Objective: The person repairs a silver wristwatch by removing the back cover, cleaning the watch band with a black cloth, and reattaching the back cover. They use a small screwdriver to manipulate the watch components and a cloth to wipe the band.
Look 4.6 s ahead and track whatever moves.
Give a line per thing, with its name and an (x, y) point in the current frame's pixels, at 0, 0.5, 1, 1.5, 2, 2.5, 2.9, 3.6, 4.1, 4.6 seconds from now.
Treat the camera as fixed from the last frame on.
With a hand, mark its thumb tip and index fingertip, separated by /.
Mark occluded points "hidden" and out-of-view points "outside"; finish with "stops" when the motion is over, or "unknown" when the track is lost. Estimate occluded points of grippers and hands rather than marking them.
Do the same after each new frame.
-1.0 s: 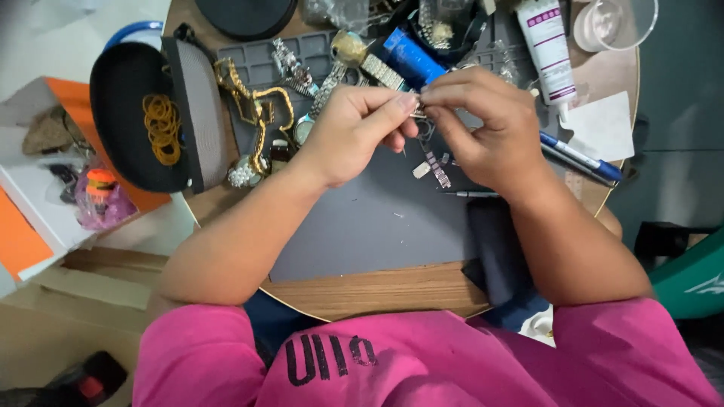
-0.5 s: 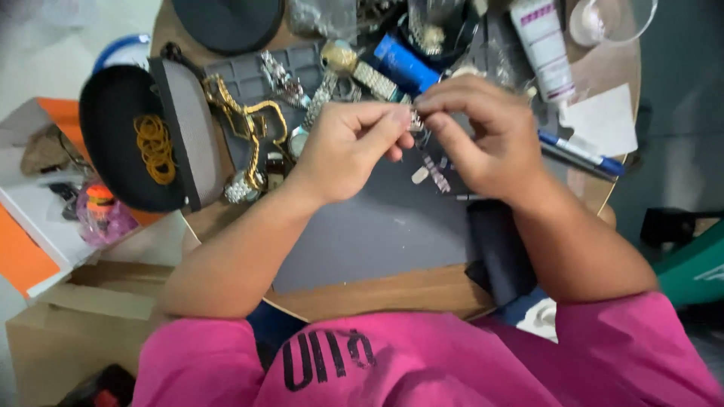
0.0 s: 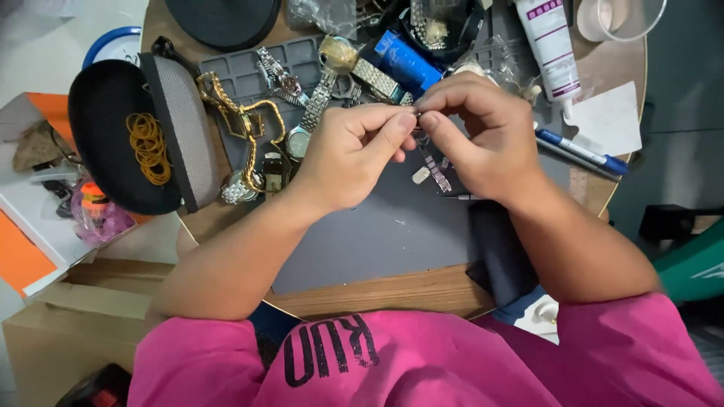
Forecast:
left hand: (406, 121)/(421, 128) (403, 113)/(423, 118) (402, 113)/(422, 123) (398, 110)/(417, 112) (400, 113)/(420, 112) (400, 115)/(421, 114) (403, 119)/(420, 112) (397, 118)/(416, 125) (396, 113)/(405, 142) (398, 113)/(416, 121)

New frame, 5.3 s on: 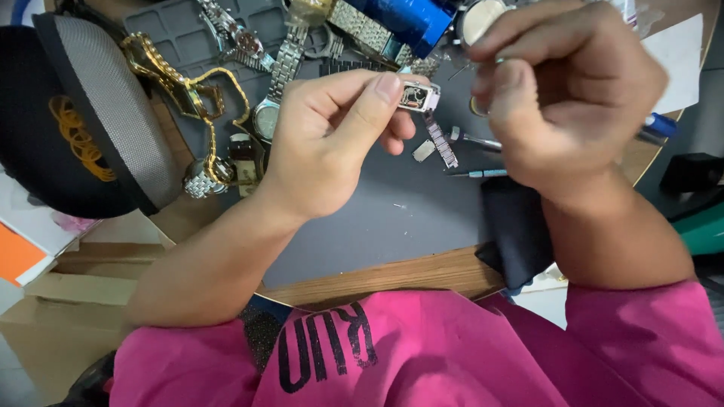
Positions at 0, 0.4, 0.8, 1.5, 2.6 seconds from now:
small rectangular silver wristwatch: (419, 97) (428, 115) (422, 120) (423, 132) (416, 135)
left hand: (392, 85)/(424, 90) (403, 105)/(436, 103) (399, 100)/(432, 107) (403, 120)/(418, 140) (402, 115)/(414, 137)
right hand: (506, 53)/(512, 61) (480, 78)/(508, 82) (473, 68)/(491, 57) (469, 81)/(471, 79) (438, 128)/(427, 118)

